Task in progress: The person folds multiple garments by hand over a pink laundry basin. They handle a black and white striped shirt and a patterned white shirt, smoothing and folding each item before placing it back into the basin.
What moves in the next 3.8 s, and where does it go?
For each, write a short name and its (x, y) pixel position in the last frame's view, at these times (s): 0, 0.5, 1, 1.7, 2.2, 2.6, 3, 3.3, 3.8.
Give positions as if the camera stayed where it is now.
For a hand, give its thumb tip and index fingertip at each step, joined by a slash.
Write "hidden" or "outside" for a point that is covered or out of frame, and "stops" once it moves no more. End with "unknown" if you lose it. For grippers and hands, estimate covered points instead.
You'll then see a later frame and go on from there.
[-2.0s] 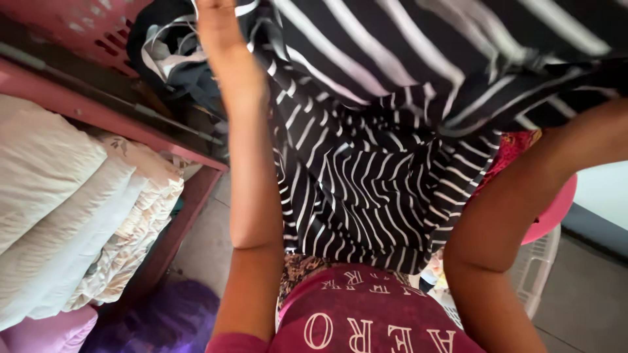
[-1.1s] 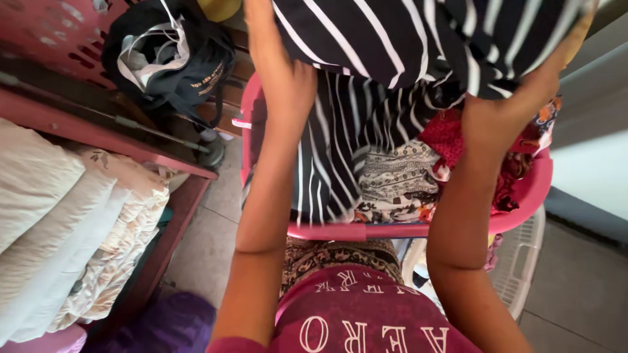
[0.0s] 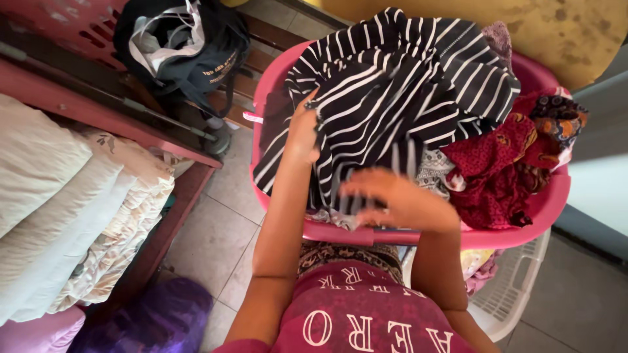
black and white striped shirt: (392, 103) (390, 101) (383, 109) (381, 108) (383, 121) (399, 118) (389, 109) (400, 118) (383, 119)
left hand: (325, 103)/(332, 81) (361, 115)/(361, 95) (333, 122)/(346, 102) (353, 108)/(339, 70) (365, 137)/(365, 105) (315, 83)/(323, 81) (379, 128)/(345, 64) (351, 134)/(339, 97) (321, 90)/(339, 91)
right hand: (363, 216)/(351, 181) (372, 140)/(378, 120) (421, 113)/(429, 109) (387, 144)/(397, 118) (478, 108)/(489, 98) (499, 114)/(516, 99) (449, 126)/(449, 121) (541, 98)/(548, 107) (420, 118)/(414, 109)

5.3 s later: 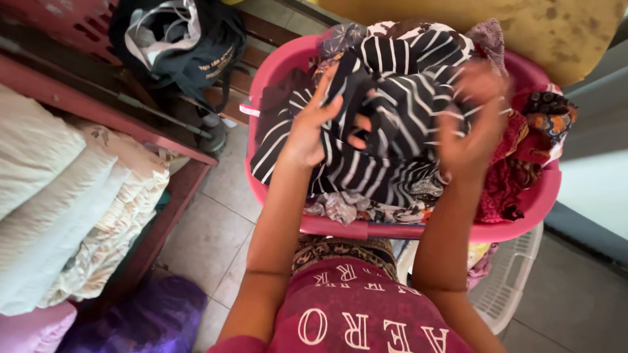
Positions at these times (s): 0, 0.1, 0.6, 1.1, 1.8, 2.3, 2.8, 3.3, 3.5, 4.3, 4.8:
black and white striped shirt: (378, 118) (377, 115) (410, 129) (402, 115) (392, 90) (404, 136) (384, 125) (374, 126) (408, 117) (393, 110) (411, 106)
left hand: (339, 100)/(347, 67) (337, 95)/(348, 58) (305, 85)/(300, 73) (350, 114)/(354, 93) (353, 51)/(374, 49) (373, 121)/(360, 89) (343, 113)/(348, 81) (382, 135)/(336, 72) (324, 98)/(318, 73) (343, 79)/(344, 59) (304, 100)/(293, 69)
right hand: (431, 110)/(450, 85) (383, 145)/(398, 106) (507, 88)/(509, 68) (481, 63)/(513, 42) (403, 130)/(419, 124) (472, 94)/(466, 76) (486, 89)/(518, 79) (407, 108)/(421, 97) (524, 71)/(554, 68) (438, 127)/(458, 88) (553, 73)/(556, 67)

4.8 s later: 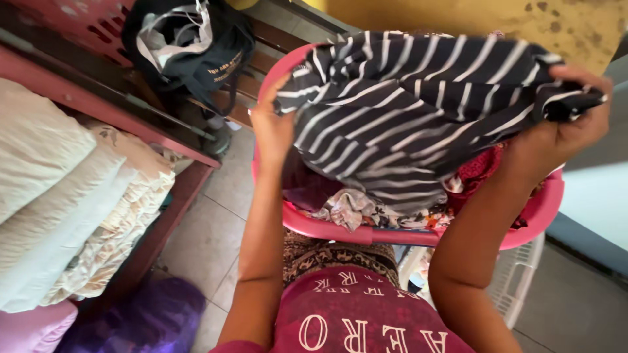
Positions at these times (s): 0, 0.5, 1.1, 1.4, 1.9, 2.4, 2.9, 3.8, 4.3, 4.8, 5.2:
black and white striped shirt: (412, 113) (382, 113) (409, 122) (421, 126) (382, 140) (395, 149) (388, 133) (376, 144) (393, 153) (353, 120) (409, 118)
left hand: (306, 104)/(297, 74) (318, 106)/(323, 66) (384, 129)/(385, 76) (350, 85)/(356, 60) (376, 53)/(350, 3) (353, 115)/(356, 86) (331, 65)/(295, 30) (328, 94)/(336, 79) (355, 146)/(361, 106) (272, 63)/(305, 46) (355, 112)/(347, 74)
right hand: (549, 85)/(552, 79) (393, 166)/(409, 126) (497, 93)/(520, 83) (592, 95)/outside (439, 116)/(449, 99) (483, 86)/(542, 49) (457, 114)/(459, 85) (382, 128)/(399, 110) (452, 72)/(455, 48) (383, 143)/(398, 98) (532, 29)/(538, 28)

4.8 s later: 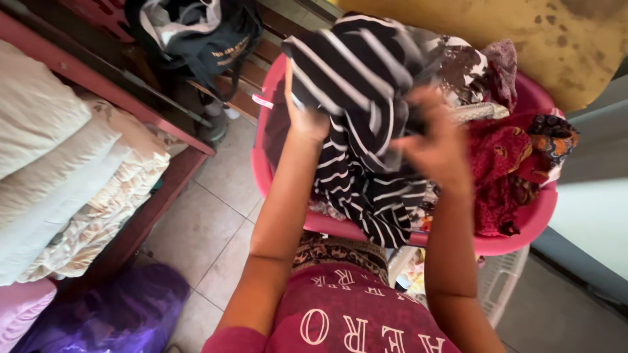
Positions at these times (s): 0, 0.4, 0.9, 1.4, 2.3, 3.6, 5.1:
black and white striped shirt: (363, 118) (420, 121) (396, 119) (387, 101) (403, 107) (356, 140) (365, 125)
left hand: (288, 52)/(322, 38) (367, 109)/(362, 71) (317, 109)/(325, 57) (354, 132)/(354, 112) (395, 145)/(395, 99) (363, 129)/(365, 103) (344, 104)/(345, 87)
right hand: (393, 142)/(413, 99) (552, 43)/(558, 42) (460, 110)/(467, 108) (441, 122)/(475, 106) (483, 133)/(520, 128) (384, 157)/(396, 131) (397, 132)/(409, 121)

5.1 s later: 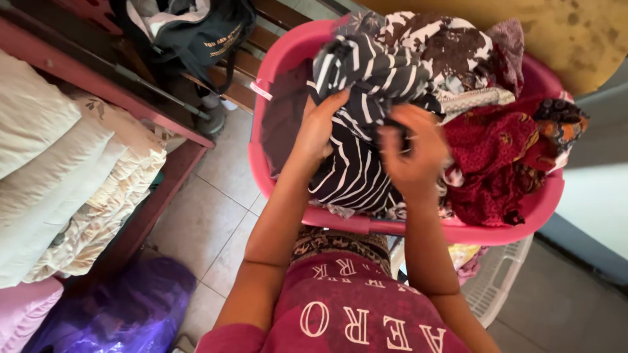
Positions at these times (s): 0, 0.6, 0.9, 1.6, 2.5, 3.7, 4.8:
black and white striped shirt: (363, 118) (411, 130) (384, 121) (426, 115) (419, 129) (394, 103) (369, 97)
left hand: (342, 97)/(342, 79) (325, 112)/(309, 102) (338, 83)/(332, 64) (277, 58)/(258, 42) (317, 132)/(315, 89) (188, 85)/(197, 83) (305, 69)/(303, 48)
right hand: (395, 124)/(407, 112) (520, 105)/(539, 90) (497, 105)/(566, 71) (545, 116)/(594, 86) (530, 102)/(575, 83) (525, 129)/(515, 95) (402, 147)/(390, 106)

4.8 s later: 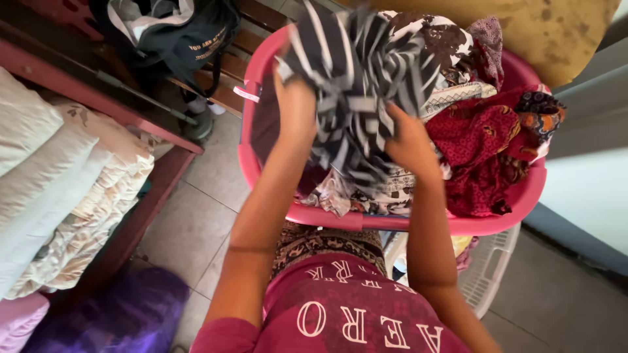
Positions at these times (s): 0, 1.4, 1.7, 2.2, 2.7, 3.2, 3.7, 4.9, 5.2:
black and white striped shirt: (358, 93) (343, 97) (361, 93) (346, 94) (333, 108) (364, 103) (336, 106) (419, 92) (404, 81)
left hand: (294, 67)/(292, 47) (350, 125)/(325, 84) (330, 139)/(329, 107) (276, 111)/(267, 78) (244, 110)/(249, 99) (332, 113)/(328, 95) (349, 135)/(324, 87) (351, 78)/(306, 26) (395, 126)/(367, 72)
right hand: (393, 141)/(380, 101) (431, 118)/(422, 116) (526, 90)/(529, 84) (453, 118)/(451, 93) (450, 144)/(441, 118) (497, 120)/(514, 91) (365, 152)/(361, 128) (527, 91)/(529, 70) (485, 115)/(498, 89)

